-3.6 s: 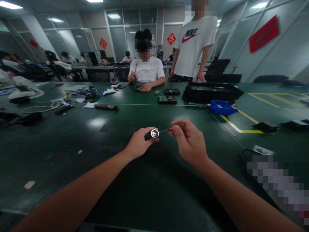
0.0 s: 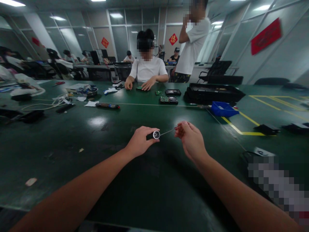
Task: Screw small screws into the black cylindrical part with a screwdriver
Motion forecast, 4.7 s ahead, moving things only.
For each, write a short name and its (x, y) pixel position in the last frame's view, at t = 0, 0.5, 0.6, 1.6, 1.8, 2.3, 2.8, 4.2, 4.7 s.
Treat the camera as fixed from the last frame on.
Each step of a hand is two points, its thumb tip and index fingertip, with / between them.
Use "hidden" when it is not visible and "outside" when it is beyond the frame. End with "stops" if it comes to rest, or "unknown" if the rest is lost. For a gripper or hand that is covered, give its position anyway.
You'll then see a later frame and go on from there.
small red-handled screwdriver: (174, 129) (172, 130) (170, 130) (173, 129) (175, 129) (169, 131) (168, 134) (171, 132) (171, 131)
right hand: (182, 121)/(178, 125) (177, 124)/(174, 125) (173, 126)/(172, 128) (180, 122)/(175, 125) (182, 120)/(178, 125) (172, 127)/(172, 129) (170, 134)/(167, 131) (175, 129)/(172, 128) (174, 127)/(173, 130)

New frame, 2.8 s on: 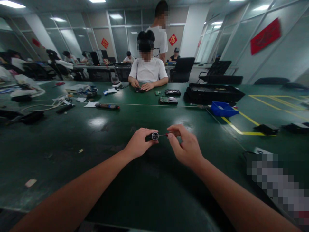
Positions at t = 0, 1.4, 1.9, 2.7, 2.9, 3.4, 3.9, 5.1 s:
small red-handled screwdriver: (167, 135) (170, 132) (170, 132) (174, 130) (175, 128) (170, 132) stops
right hand: (169, 134)/(167, 132) (174, 130)/(171, 128) (173, 127)/(173, 130) (181, 122)/(176, 127) (183, 121)/(179, 125) (174, 129)/(171, 129) (173, 131)/(171, 130) (175, 127)/(173, 129)

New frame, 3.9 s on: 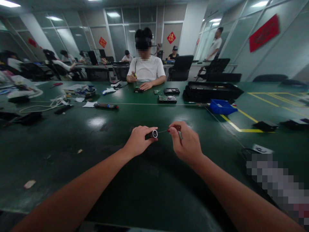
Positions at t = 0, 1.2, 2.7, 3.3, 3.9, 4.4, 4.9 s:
black cylindrical part with silver rim: (152, 135) (152, 136) (149, 128) (150, 130) (150, 131) (150, 130) (152, 134)
small round metal insert: hidden (156, 140) (162, 147) (162, 147) (164, 143) (162, 144) (162, 133)
left hand: (157, 139)/(158, 129) (156, 141)/(158, 131) (154, 133)/(152, 126) (155, 135)/(153, 128) (155, 135)/(153, 129) (156, 135)/(154, 129) (157, 140)/(157, 131)
right hand: (171, 129)/(169, 128) (173, 125)/(171, 127) (166, 138)/(165, 139) (164, 148)/(162, 146) (166, 141)/(164, 142) (165, 145)/(163, 144) (163, 137)/(162, 136)

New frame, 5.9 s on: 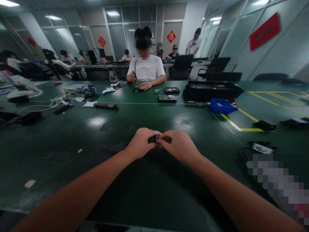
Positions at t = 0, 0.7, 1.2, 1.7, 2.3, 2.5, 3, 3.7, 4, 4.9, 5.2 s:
black cylindrical part with silver rim: (154, 139) (154, 136) (155, 138) (151, 132) (151, 133) (151, 134) (151, 134) stops
small red-handled screwdriver: hidden (171, 132) (170, 134) (173, 129) (167, 129) (165, 132) (167, 132) (170, 127) (169, 128) (167, 132) (170, 127)
left hand: (160, 144)/(163, 137) (160, 142)/(160, 132) (161, 144)/(162, 135) (157, 137)/(156, 128) (157, 138)/(157, 128) (157, 139)/(157, 129) (157, 139)/(157, 130) (156, 138)/(156, 128) (156, 138)/(156, 128) (157, 140)/(157, 130) (155, 137)/(156, 127)
right hand: (161, 140)/(160, 142) (160, 133)/(165, 132) (161, 137)/(164, 132) (176, 119)/(172, 122) (170, 125)/(171, 128) (166, 128)/(174, 134) (170, 128)/(167, 127) (179, 120)/(174, 122) (176, 123)/(172, 124) (170, 128)/(167, 129) (177, 120)/(172, 123)

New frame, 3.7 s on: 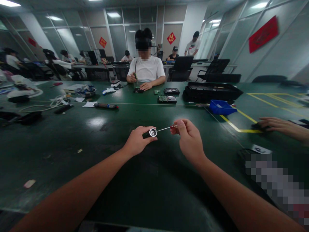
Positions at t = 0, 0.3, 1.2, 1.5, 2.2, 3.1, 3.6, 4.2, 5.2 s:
small red-handled screwdriver: (170, 128) (169, 129) (167, 133) (170, 128) (169, 128) (163, 133) (166, 132) (172, 127) (171, 129)
right hand: (179, 121)/(174, 123) (176, 124)/(172, 125) (170, 129)/(167, 129) (177, 121)/(172, 124) (175, 123)/(171, 124) (165, 129)/(174, 137) (169, 128)/(166, 129) (179, 120)/(175, 123) (176, 122)/(172, 125)

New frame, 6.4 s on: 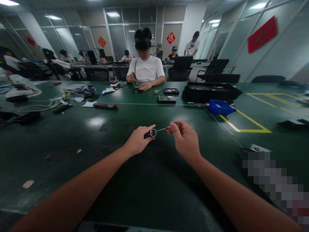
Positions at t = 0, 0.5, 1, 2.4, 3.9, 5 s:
left hand: (153, 138)/(156, 125) (155, 139)/(157, 132) (153, 136)/(155, 128) (154, 136)/(156, 126) (155, 138)/(156, 128) (155, 138)/(157, 129)
right hand: (172, 123)/(170, 125) (171, 128)/(167, 129) (180, 120)/(176, 123) (179, 120)/(175, 123) (169, 128)/(169, 128) (176, 122)/(172, 124)

